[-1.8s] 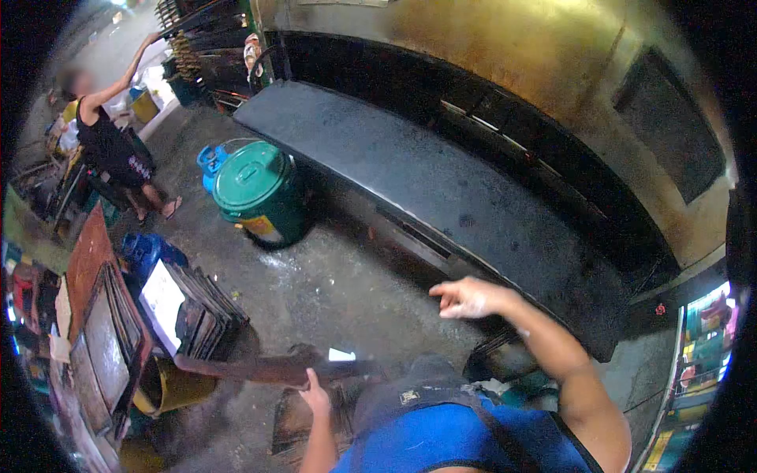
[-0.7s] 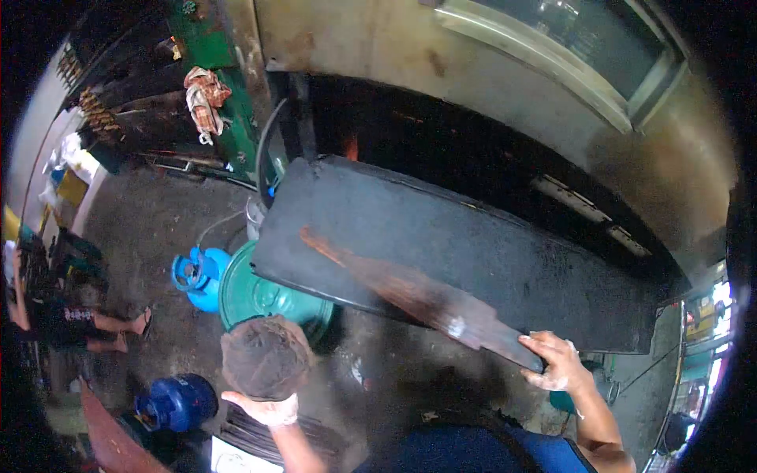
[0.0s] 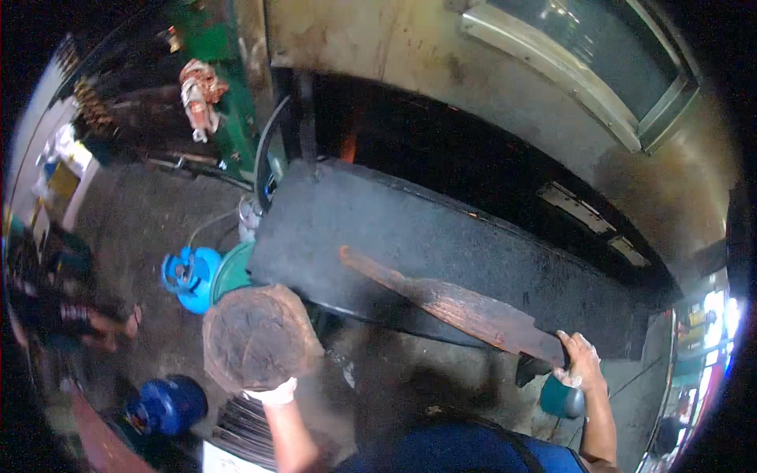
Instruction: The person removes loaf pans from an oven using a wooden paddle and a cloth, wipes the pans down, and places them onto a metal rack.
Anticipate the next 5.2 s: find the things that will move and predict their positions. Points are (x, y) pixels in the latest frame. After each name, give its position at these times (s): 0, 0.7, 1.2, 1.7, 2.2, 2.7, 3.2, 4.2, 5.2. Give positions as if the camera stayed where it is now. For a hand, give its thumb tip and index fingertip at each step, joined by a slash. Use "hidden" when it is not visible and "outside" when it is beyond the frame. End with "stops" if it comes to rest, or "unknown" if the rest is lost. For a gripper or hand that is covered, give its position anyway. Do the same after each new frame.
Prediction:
long wooden paddle: (461, 307) (507, 317) (503, 334) (608, 369) (645, 341) (662, 322) (645, 301) (638, 292) (637, 327)
dark brown cloth pad: (260, 338) (183, 285) (165, 253) (394, 326) (608, 358) (646, 326) (628, 378) (618, 252) (626, 277)
lidded triple loaf pan: (627, 251) (627, 251) (627, 251) (627, 251) (627, 251) (627, 251) (627, 251) (634, 252) (649, 291)
left hand: (236, 355)/(242, 325) (172, 292)/(183, 275) (159, 246)/(160, 224) (351, 344)/(394, 293) (614, 352)/(616, 333) (649, 314)/(649, 309) (634, 375)/(631, 364) (623, 240)/(622, 243) (631, 274)/(626, 273)
right hand: (559, 372)/(564, 333) (584, 366)/(591, 351) (566, 411)/(579, 392) (583, 439)/(602, 422) (633, 377)/(640, 368) (662, 357)/(666, 344) (636, 327)/(640, 317) (631, 320)/(636, 309) (627, 371)/(634, 361)

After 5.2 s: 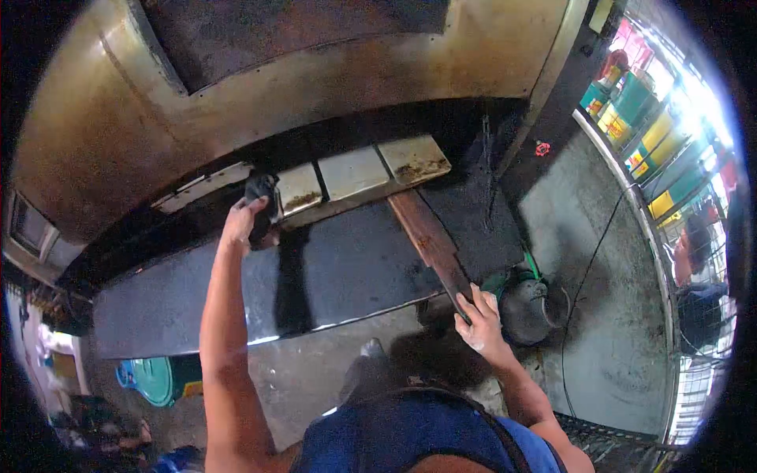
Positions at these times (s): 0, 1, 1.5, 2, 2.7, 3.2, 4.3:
long wooden paddle: (426, 234) (487, 307) (491, 309) (491, 308) (508, 327) (486, 302) (486, 301)
dark brown cloth pad: (261, 207) (266, 268) (409, 283) (430, 179) (451, 236) (318, 293) (293, 198)
lidded triple loaf pan: (355, 175) (376, 232) stops
left hand: (262, 197)/(266, 200) (278, 271)/(259, 255) (425, 309)/(423, 284) (426, 194)/(420, 180) (451, 252)/(444, 239) (327, 308)/(318, 288) (291, 218)/(280, 205)
right hand: (458, 316)/(461, 296) (523, 363)/(523, 349) stops

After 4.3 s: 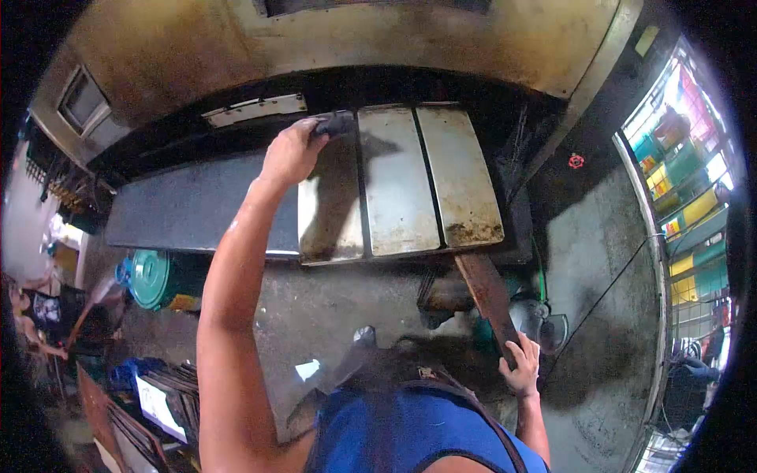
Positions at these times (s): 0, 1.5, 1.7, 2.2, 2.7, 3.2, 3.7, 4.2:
long wooden paddle: (485, 287) (486, 290) (483, 287) (495, 289) (503, 280) (510, 278) (511, 278) (487, 304)
dark brown cloth pad: (332, 125) (263, 265) (275, 294) (315, 263) (321, 265) (314, 266) (320, 268) (321, 282)
left hand: (325, 140)/(320, 128) (243, 249)/(260, 246) (250, 278)/(271, 271) (300, 246)/(322, 251) (305, 251)/(325, 252) (295, 245)/(319, 248) (303, 244)/(325, 250) (297, 264)/(321, 264)
right hand: (505, 362)/(510, 344) (502, 361)/(515, 338) (496, 348)/(516, 318) (512, 345)/(526, 315) (524, 327)/(534, 297) (535, 321)/(542, 289) (531, 322)/(541, 293) (490, 358)/(509, 334)

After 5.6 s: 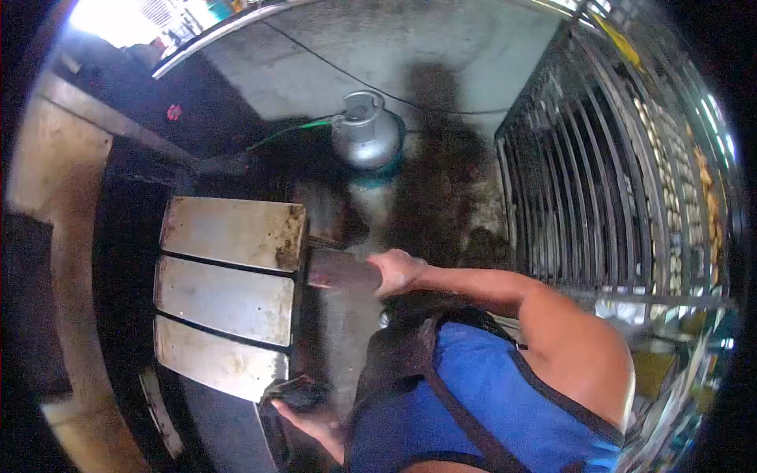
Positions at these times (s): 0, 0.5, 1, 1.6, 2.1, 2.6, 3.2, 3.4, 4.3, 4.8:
long wooden paddle: (337, 271) (400, 295) (419, 353) (400, 317) (390, 278) (377, 242) (423, 192) (413, 196) (428, 201) (421, 227)
dark brown cloth pad: (297, 393) (273, 393) (261, 357) (314, 250) (365, 198) (334, 214) (311, 228) (299, 236) stops
lidded triple loaf pan: (226, 299) (271, 259) (333, 278) (391, 229) (411, 201) (407, 187) stops
left hand: (271, 405)/(278, 381) (247, 394)/(268, 372) (247, 357)/(270, 350) (322, 243)/(318, 244) (373, 188)/(366, 188) (332, 212)/(327, 206) (301, 239)/(296, 241) (300, 235)/(294, 238) (292, 226)/(289, 233) (289, 223)/(291, 229)
right hand: (378, 293)/(370, 266) (422, 333)/(436, 296) (407, 402)/(429, 385) (385, 344)/(401, 340) (378, 308)/(390, 311) (374, 254)/(379, 264) (407, 202)/(419, 211) (394, 212)/(403, 217) (415, 216)/(431, 225) (417, 260)/(442, 260)

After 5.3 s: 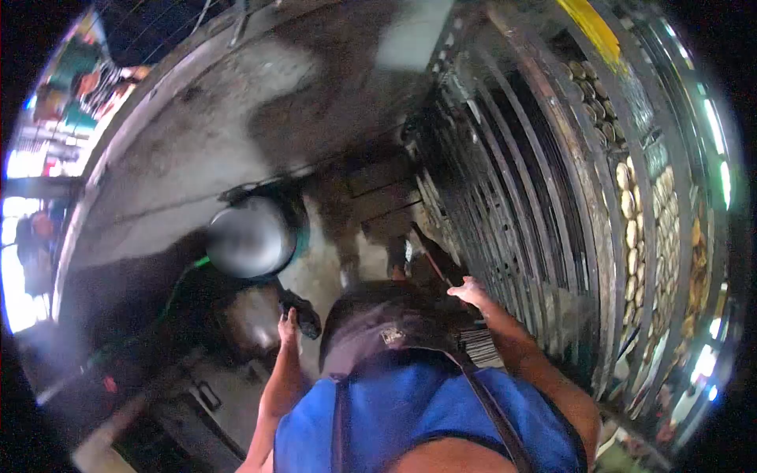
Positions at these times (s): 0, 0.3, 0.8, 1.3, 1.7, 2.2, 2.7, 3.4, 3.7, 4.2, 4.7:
long wooden paddle: (435, 257) (455, 271) (447, 264) (438, 267) (449, 240) (450, 237) (296, 315) (243, 461) (246, 456) (244, 461) (247, 465)
dark brown cloth pad: (300, 313) (303, 330) (316, 376) (314, 356) (355, 370) (353, 351) (371, 334) (449, 383) (439, 380) (396, 467) outside
left hand: (289, 306)/(290, 309) (297, 328)/(292, 333) (302, 367)/(306, 367) (300, 358)/(306, 358) (341, 371)/(349, 372) (342, 352)/(350, 350) (370, 339)/(372, 338) (445, 397)/(435, 390) (438, 393)/(429, 386) outside/(388, 472) outside
right hand: (446, 295)/(465, 279) (464, 308)/(483, 292) (458, 299)/(476, 280) (458, 294)/(468, 281) (466, 258)/(477, 248) (468, 256)/(474, 242) (441, 267)/(381, 252) (249, 440)/(230, 439) (264, 432)/(247, 433) (258, 450)/(244, 451) (259, 457)/(247, 455)

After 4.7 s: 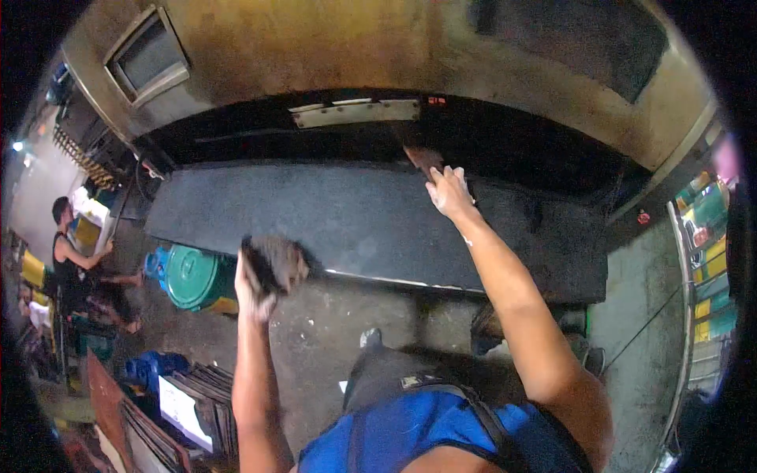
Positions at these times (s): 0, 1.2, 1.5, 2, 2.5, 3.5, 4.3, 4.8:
long wooden paddle: (422, 158) (428, 171) (454, 215) (489, 280) (510, 320) (529, 341) (521, 333) (520, 326)
dark brown cloth pad: (276, 265) (355, 146) (373, 176) (394, 261) (421, 339) (507, 266) (554, 273) (407, 204)
lidded triple loaf pan: (355, 114) (405, 124) (422, 144) (465, 177) (477, 211) (477, 211) (477, 211) (483, 220)
left hand: (243, 250)/(268, 239) (348, 120)/(349, 125) (368, 163)/(360, 166) (391, 249)/(376, 242) (421, 331)/(408, 317) (508, 293)/(507, 281) (555, 297)/(559, 283) (410, 182)/(406, 184)
right hand: (429, 185)/(435, 171) (432, 225)/(441, 206) (460, 283)/(468, 263) (493, 352)/(501, 333) (525, 389)/(531, 372) (542, 384)/(548, 368) (546, 379)/(551, 364) (543, 382)/(556, 355)

